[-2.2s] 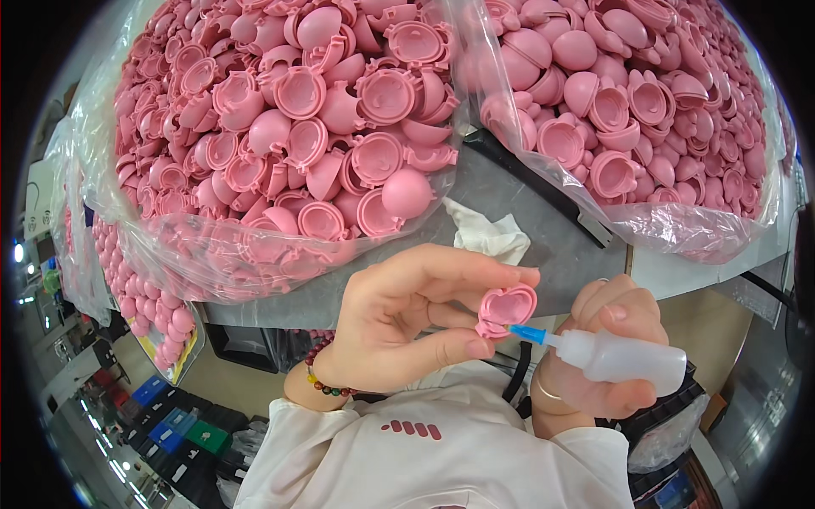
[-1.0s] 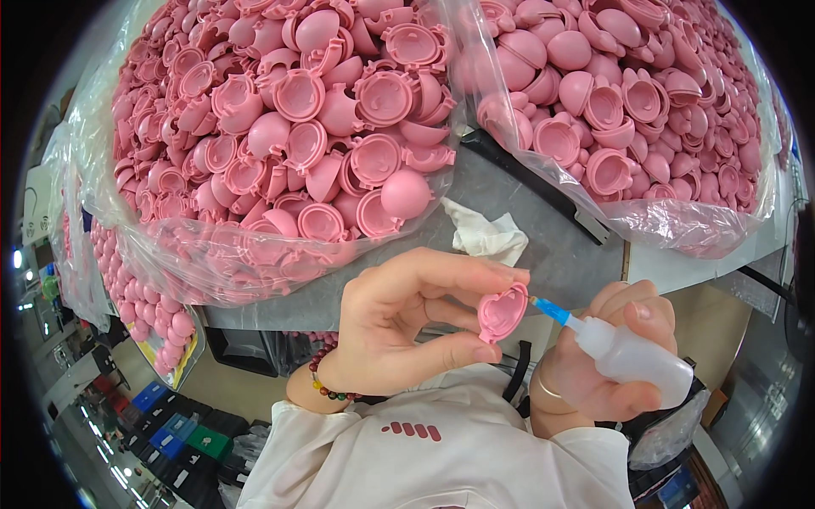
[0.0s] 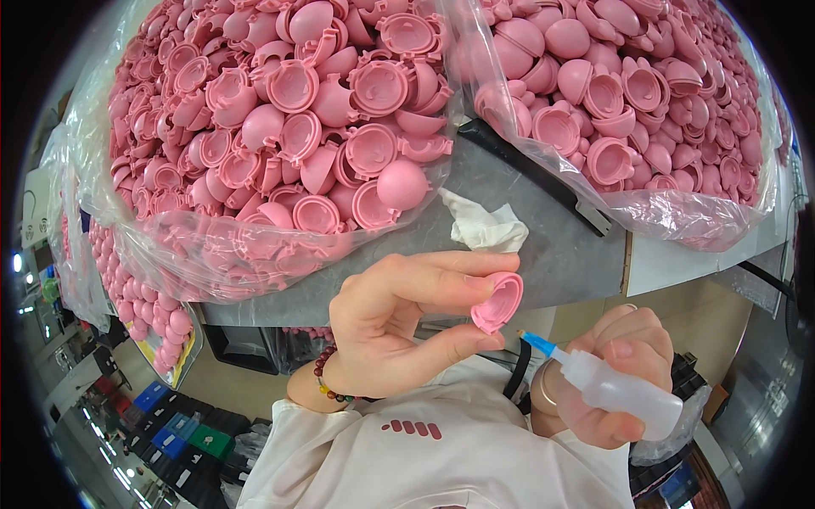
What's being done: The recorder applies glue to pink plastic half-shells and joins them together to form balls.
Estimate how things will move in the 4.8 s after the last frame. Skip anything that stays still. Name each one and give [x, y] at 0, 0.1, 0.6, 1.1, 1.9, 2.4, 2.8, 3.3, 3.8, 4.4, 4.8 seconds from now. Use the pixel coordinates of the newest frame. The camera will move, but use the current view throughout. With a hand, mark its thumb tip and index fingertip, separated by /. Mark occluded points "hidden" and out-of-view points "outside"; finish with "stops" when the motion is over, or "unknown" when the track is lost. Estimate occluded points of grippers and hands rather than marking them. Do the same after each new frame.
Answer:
glue bottle with blue nozzle: [618, 393] [621, 391] [657, 362] [755, 240] stops
pink half-shell with small tabs: [498, 302] [499, 302] [492, 312] [478, 328] [477, 341] [487, 340] [479, 308] [513, 308] [509, 320] [504, 307] [491, 322]
pink half-shell with ears: hidden hidden hidden hidden hidden hidden [534, 255] [550, 332] [522, 326] [509, 318] [495, 330]
left hand: [494, 354]/[470, 291] [492, 357]/[469, 287] [462, 345]/[492, 255] [454, 372]/[469, 288] [457, 386]/[459, 306] [468, 383]/[468, 299] [458, 366]/[460, 264] [501, 362]/[502, 271] [501, 359]/[514, 285] [509, 357]/[509, 272] [500, 381]/[505, 294]
right hand: [617, 463]/[606, 342] [622, 458]/[612, 335] [670, 420]/[696, 308] [747, 233]/[761, 236] [751, 240]/[767, 255] [659, 178]/[666, 143] [562, 294]/[551, 271] [541, 325]/[571, 304] [529, 321]/[539, 327] [531, 339]/[539, 349] [739, 307]/[752, 313]

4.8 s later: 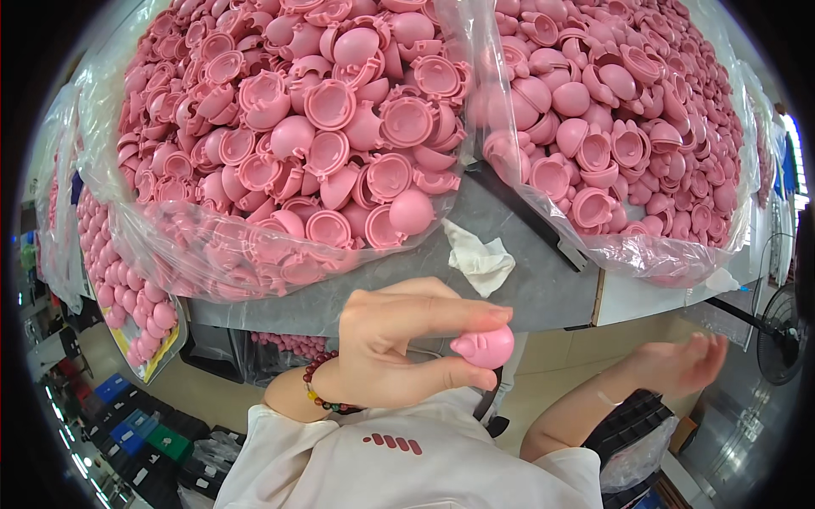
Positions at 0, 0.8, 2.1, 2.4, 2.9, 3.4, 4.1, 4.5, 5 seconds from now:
glue bottle with blue nozzle: [721, 281] [732, 335] [567, 386] [566, 384] [563, 303] [566, 306] stops
pink half-shell with small tabs: [484, 342] [436, 333] hidden hidden hidden hidden hidden hidden hidden
pink half-shell with ears: [488, 350] [436, 330] hidden hidden hidden hidden hidden hidden hidden
orange lighter: hidden hidden [728, 268] [728, 268] [708, 313] [603, 318] stops
left hand: [488, 396]/[500, 319] [397, 362]/[468, 299] [553, 441]/[583, 341] [563, 398]/[574, 382] [568, 317]/[564, 305] [563, 318]/[562, 302] [572, 321]/[567, 305] stops
right hand: [707, 339]/[719, 344] [737, 331]/[734, 314] [551, 419]/[568, 351] [729, 300]/[726, 293] [708, 313]/[709, 301] [614, 313]/[596, 307] [609, 310]/[591, 322] unknown

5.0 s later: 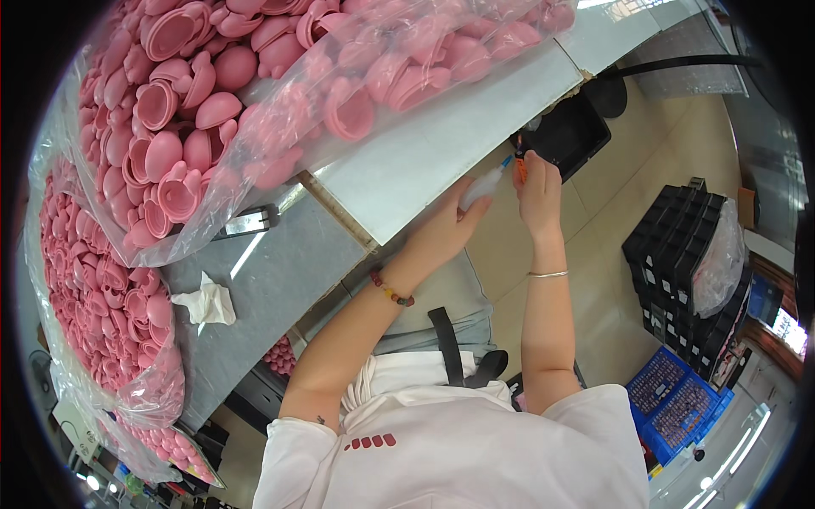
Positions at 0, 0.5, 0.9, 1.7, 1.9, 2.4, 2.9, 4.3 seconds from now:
glue bottle with blue nozzle: [481, 188] [483, 189] [485, 191] [486, 194] [506, 208] [592, 310] [239, 376] [153, 374]
orange lighter: [521, 167] [523, 168] [617, 165] hidden hidden hidden hidden hidden
pink half-shell with small tabs: [159, 310] [159, 310] [159, 310] [159, 310] [159, 310] [159, 310] [141, 348] [197, 351]
left hand: [489, 202]/[476, 186] [487, 204]/[478, 186] [489, 206]/[481, 186] [497, 201]/[486, 175] [512, 221]/[517, 185] [207, 354]/[174, 345] [166, 347]/[132, 339] [232, 398]/[189, 325]
right hand: [533, 153]/[523, 181] [534, 154]/[527, 181] [641, 146]/[610, 138] [704, 161]/[704, 137] [562, 214]/[541, 192] [674, 226]/[634, 129] [282, 350]/[267, 298] [259, 412]/[229, 298]

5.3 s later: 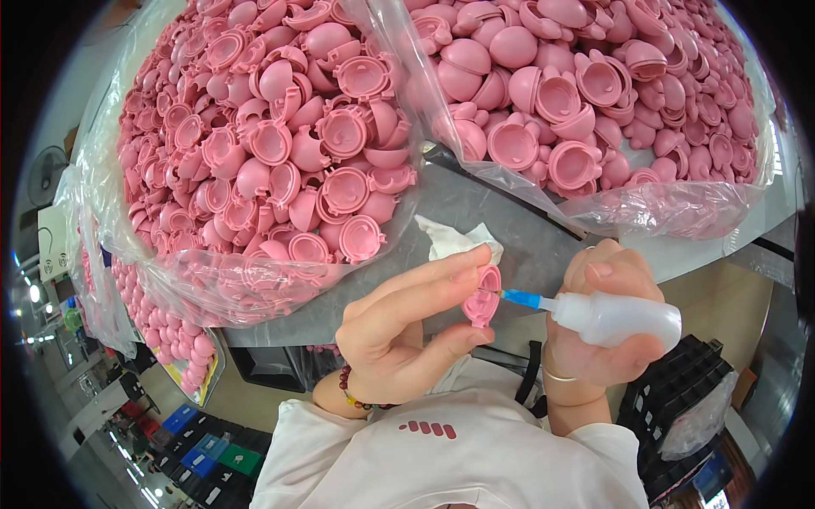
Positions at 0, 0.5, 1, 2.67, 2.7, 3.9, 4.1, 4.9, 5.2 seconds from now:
glue bottle with blue nozzle: [614, 319] [759, 244] [754, 228] [754, 228] [754, 228] [758, 308] [664, 324] [614, 292] [630, 301]
pink half-shell with small tabs: [483, 295] [449, 350] [458, 324] [521, 311] [521, 312] [438, 338] [428, 334] [473, 359] [285, 300]
pink half-shell with ears: hidden hidden hidden [526, 320] [524, 322] [440, 335] [429, 331] [481, 363] [288, 302]
left hand: [487, 340]/[472, 276] [424, 376]/[422, 310] [428, 361]/[439, 269] [511, 356]/[511, 290] [511, 357]/[511, 289] [404, 391]/[465, 304] [386, 372]/[455, 302] [505, 391]/[469, 323] [299, 312]/[251, 295]
right hand: [644, 372]/[575, 258] [757, 248]/[769, 245] [766, 254]/[781, 268] [535, 328]/[533, 305] [530, 333]/[527, 312] [758, 315]/[761, 273] [672, 373]/[649, 259] [627, 318]/[573, 246] [641, 306]/[606, 239]

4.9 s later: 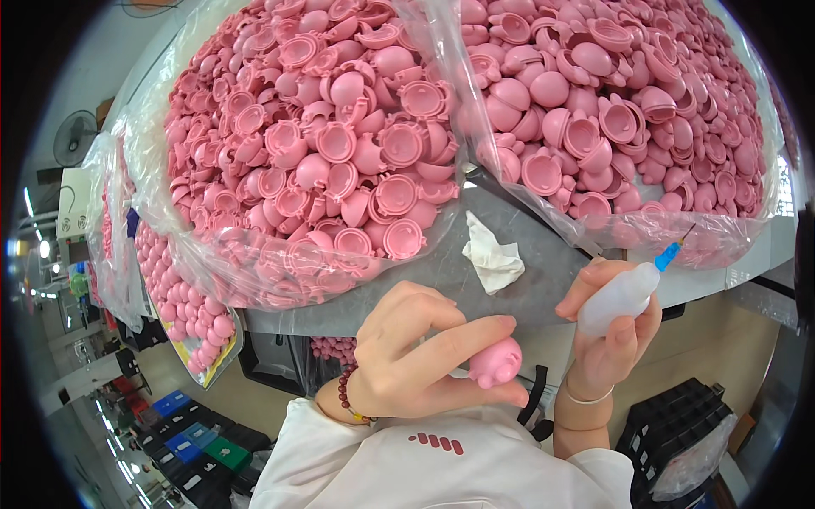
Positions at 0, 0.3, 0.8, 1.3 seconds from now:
glue bottle with blue nozzle: [619, 298] [633, 314] [609, 310] [599, 320]
pink half-shell with small tabs: [493, 360] [324, 291] hidden hidden
pink half-shell with ears: [499, 365] [330, 291] hidden hidden
left hand: [517, 395]/[493, 326] [336, 303]/[296, 279] [180, 288]/[167, 270] [221, 202]/[221, 187]
right hand: [630, 327]/[587, 268] [643, 324]/[616, 266] [620, 325]/[595, 267] [601, 336]/[587, 271]

